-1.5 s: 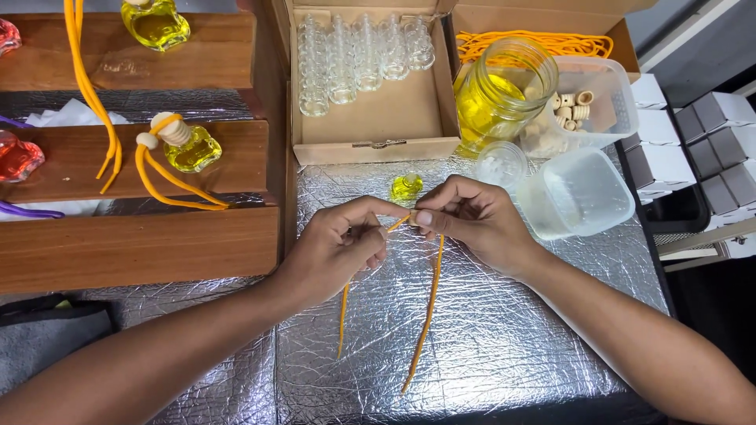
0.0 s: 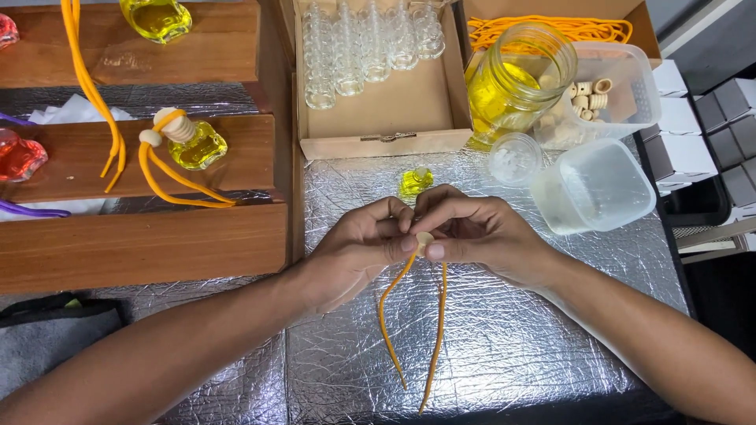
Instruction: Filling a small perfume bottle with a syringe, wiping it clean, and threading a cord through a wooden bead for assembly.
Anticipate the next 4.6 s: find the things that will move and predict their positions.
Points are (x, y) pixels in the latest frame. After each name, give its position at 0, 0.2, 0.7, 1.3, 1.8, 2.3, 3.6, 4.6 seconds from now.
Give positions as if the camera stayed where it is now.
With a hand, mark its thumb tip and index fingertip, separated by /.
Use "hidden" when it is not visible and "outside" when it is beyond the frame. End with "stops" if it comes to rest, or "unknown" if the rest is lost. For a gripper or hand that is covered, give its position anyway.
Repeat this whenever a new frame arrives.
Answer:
orange cord: (443, 295) (427, 299) (456, 291) (438, 299) (420, 301) (414, 297) (432, 289) (445, 274)
wooden bead cap: (423, 243) (427, 243) (423, 236) (425, 238) (427, 236) (429, 221) (436, 197) (430, 208)
left hand: (419, 241)/(408, 229) (420, 242)/(409, 234) (415, 230)/(415, 229) (418, 239)/(418, 236) (427, 246)/(427, 243) (430, 258)/(422, 259) (429, 348)/(436, 359) (418, 292)/(432, 298)
right hand: (424, 254)/(408, 234) (430, 247)/(413, 232) (430, 240)/(417, 221) (430, 242)/(416, 226) (429, 241)/(417, 227) (434, 218)/(424, 208) (439, 195)/(433, 184) (434, 211)/(424, 200)

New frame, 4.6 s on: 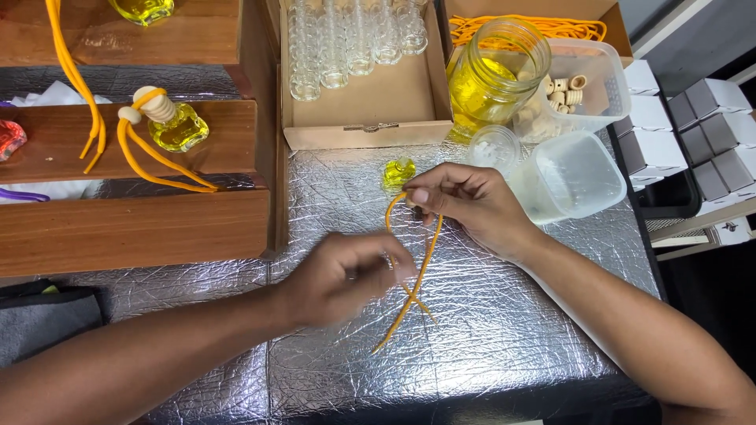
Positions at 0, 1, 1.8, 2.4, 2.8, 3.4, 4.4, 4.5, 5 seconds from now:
orange cord: (426, 260) (427, 266) (427, 265) (424, 274) (423, 309) (403, 286) (412, 264) stops
wooden bead cap: (412, 196) (407, 214) (410, 212) (411, 228) (408, 257) (415, 213) (421, 183) stops
left hand: (398, 274)/(412, 281) (389, 220)/(400, 207) (385, 228)/(400, 207) (390, 218)/(394, 210) (405, 252)/(399, 228) (414, 255)/(390, 253) (409, 276)/(412, 214) (414, 282)/(410, 206) (418, 299)/(406, 208)
right hand: (416, 198)/(406, 189) (412, 214)/(402, 202) (415, 211)/(404, 200) (413, 231)/(399, 213) (412, 257)/(396, 242) (421, 212)/(405, 198) (425, 177)/(414, 169) (428, 181)/(418, 173) (428, 180)/(420, 177)

